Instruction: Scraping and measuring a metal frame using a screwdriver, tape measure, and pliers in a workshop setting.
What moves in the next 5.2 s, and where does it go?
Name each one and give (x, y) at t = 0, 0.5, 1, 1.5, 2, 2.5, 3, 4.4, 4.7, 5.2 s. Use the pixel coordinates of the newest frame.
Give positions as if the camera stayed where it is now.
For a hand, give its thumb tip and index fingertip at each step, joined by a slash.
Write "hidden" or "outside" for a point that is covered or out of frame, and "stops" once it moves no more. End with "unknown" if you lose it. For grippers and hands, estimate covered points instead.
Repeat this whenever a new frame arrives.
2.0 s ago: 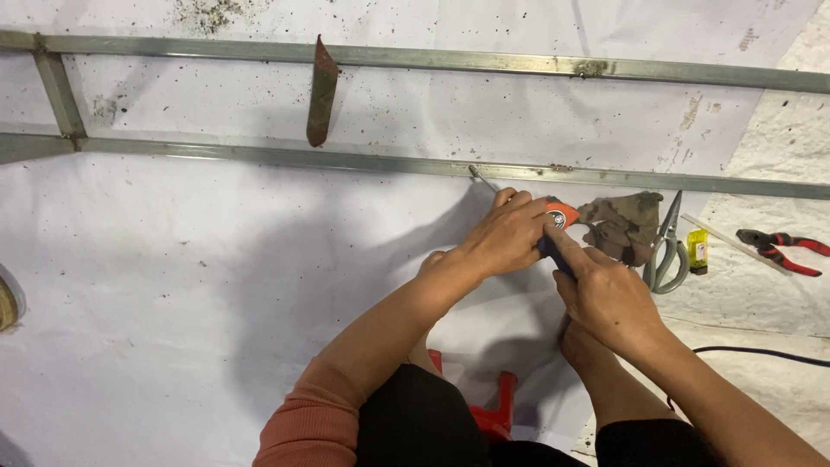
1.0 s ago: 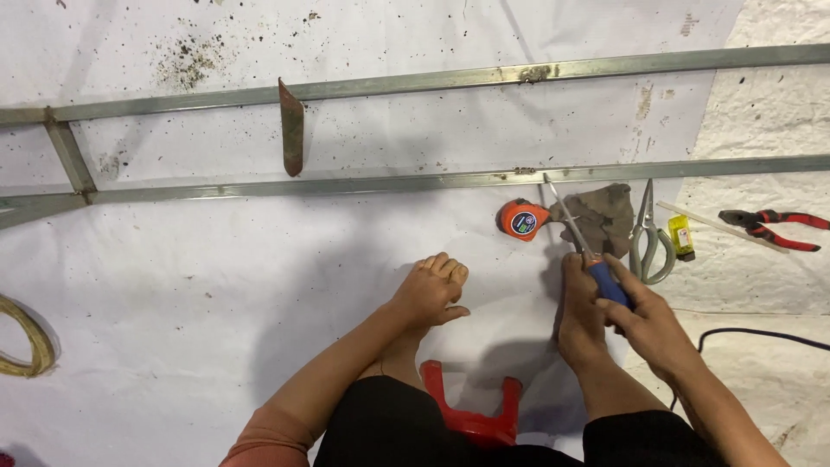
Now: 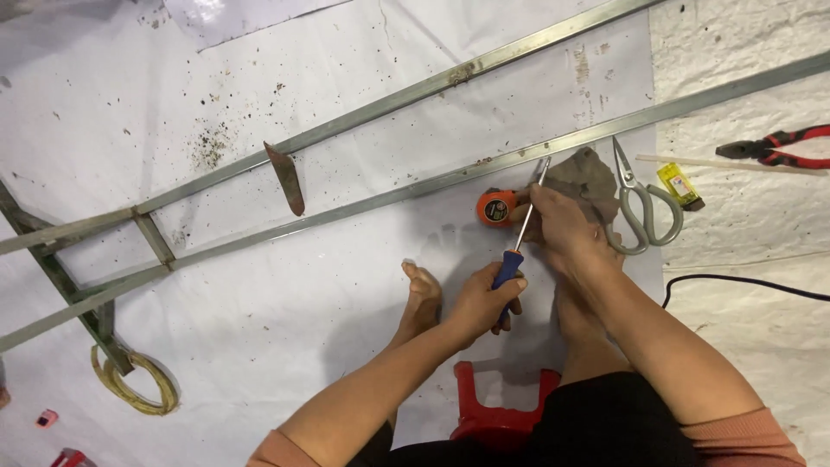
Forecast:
blue and orange screwdriver: (520, 237) (537, 240) (537, 229) (540, 238) stops
left hand: (525, 279)/(521, 282) (544, 264)/(557, 272) (548, 247)/(558, 263) (549, 257)/(562, 273) (551, 260)/(560, 283) (550, 257)/(557, 281) (546, 255)/(552, 280) (549, 255)/(557, 280) (548, 252)/(560, 272) (549, 254)/(562, 279)
right hand: (531, 188)/(514, 198) (538, 180)/(520, 184) (533, 168)/(518, 171) (536, 179)/(522, 185) (532, 175)/(519, 185) (528, 170)/(522, 192) (526, 175)/(512, 188) (532, 168)/(518, 170) (537, 167)/(523, 168) (535, 171)/(521, 176)

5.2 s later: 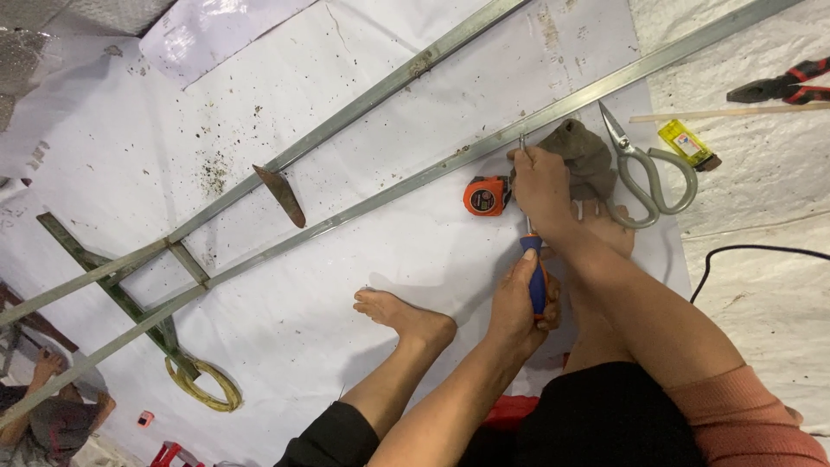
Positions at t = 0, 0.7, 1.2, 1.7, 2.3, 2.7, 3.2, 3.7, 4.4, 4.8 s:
blue and orange screwdriver: (529, 230) (518, 230) (522, 218) (517, 232) (519, 229) (518, 233) (511, 233) (517, 224) (518, 230) (521, 223)
left hand: (532, 243)/(549, 269) (522, 246)/(536, 275) (528, 234)/(538, 259) (519, 247)/(531, 280) (517, 247)/(537, 262) (521, 253)/(538, 265) (513, 249)/(536, 261) (518, 242)/(537, 260) (521, 249)/(545, 258) (522, 239)/(545, 250)
right hand: (521, 150)/(510, 156) (504, 158)/(500, 179) (502, 141)/(501, 161) (503, 155)/(500, 176) (509, 153)/(508, 179) (504, 157)/(500, 174) (499, 160)/(498, 184) (500, 148)/(499, 170) (501, 156)/(495, 175) (506, 152)/(501, 167)

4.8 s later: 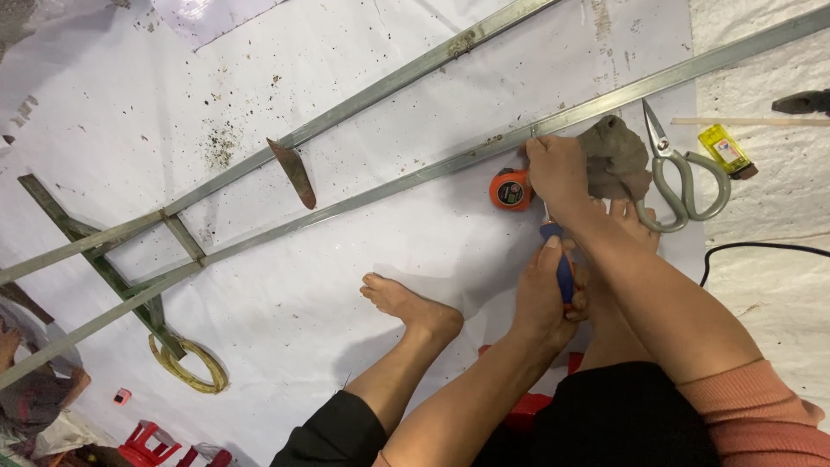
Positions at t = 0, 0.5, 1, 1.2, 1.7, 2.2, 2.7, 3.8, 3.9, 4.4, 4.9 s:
blue and orange screwdriver: (547, 218) (546, 224) (548, 225) (552, 218) (553, 219) (551, 222) (614, 194) (689, 143) (680, 129) (588, 62) (661, 20)
left hand: (554, 234)/(576, 247) (553, 245)/(576, 254) (550, 242)/(573, 256) (556, 237)/(577, 248) (556, 237)/(574, 248) (552, 243)/(573, 254) (613, 219)/(624, 232) (680, 171)/(679, 190) (671, 164)/(674, 181) (570, 97)/(567, 108) (639, 66)/(634, 86)
right hand: (533, 144)/(525, 159) (531, 149)/(521, 175) (532, 149)/(521, 164) (536, 145)/(530, 151) (539, 145)/(531, 150) (538, 148)/(531, 154) (623, 108)/(603, 112) (695, 125)/(684, 102) (706, 96)/(682, 82) (618, 7)/(600, 8) outside

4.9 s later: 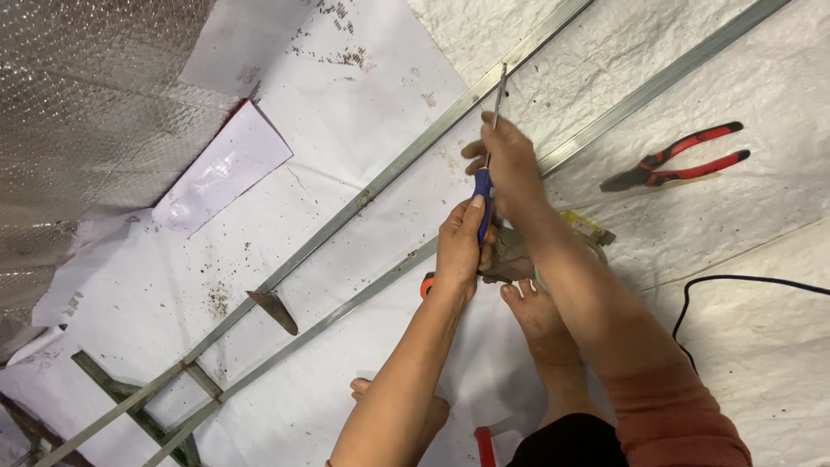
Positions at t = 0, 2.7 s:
blue and orange screwdriver: (486, 163) (687, 30)
left hand: (479, 198)/(490, 205) (402, 385)/(377, 386)
right hand: (491, 126)/(483, 117) (682, 54)/(677, 20)

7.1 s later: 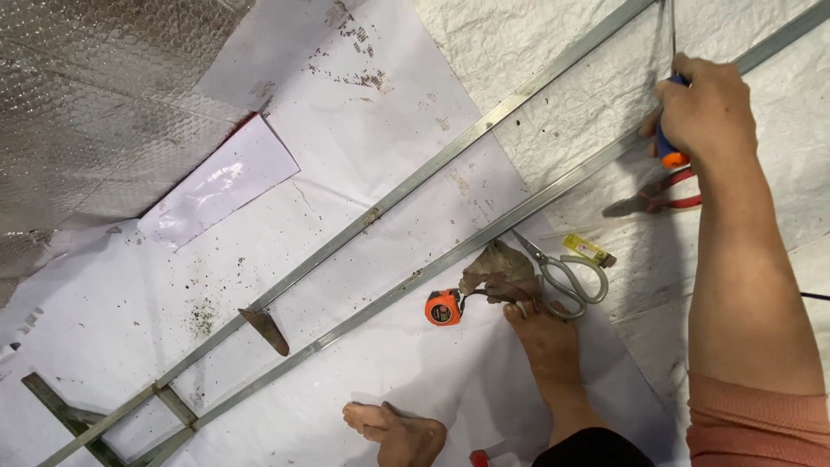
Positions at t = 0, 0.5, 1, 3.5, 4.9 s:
blue and orange screwdriver: (674, 71) (675, 58) (657, 85) (672, 65) (823, 114)
right hand: (671, 87)/(660, 81) (669, 81)/(656, 78) (653, 94)/(660, 64) (674, 94)/(662, 90) (808, 154)/(807, 125)

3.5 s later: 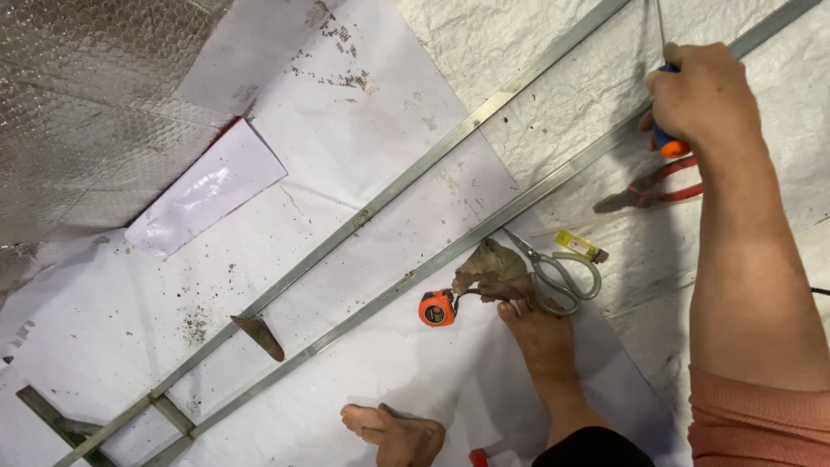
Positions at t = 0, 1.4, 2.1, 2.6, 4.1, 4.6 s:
blue and orange screwdriver: (665, 60) (817, 106) outside (679, 215) (463, 321) (471, 318)
left hand: (391, 414)/(368, 423) (414, 400)/(401, 384) (386, 421)/(359, 422) (410, 438)/(372, 410) (469, 328)/(463, 312) (481, 324)/(486, 323)
right hand: (668, 89)/(656, 86) (802, 147)/(801, 118) outside (670, 257)/(691, 215) (492, 349)/(473, 316) (494, 355)/(480, 319)

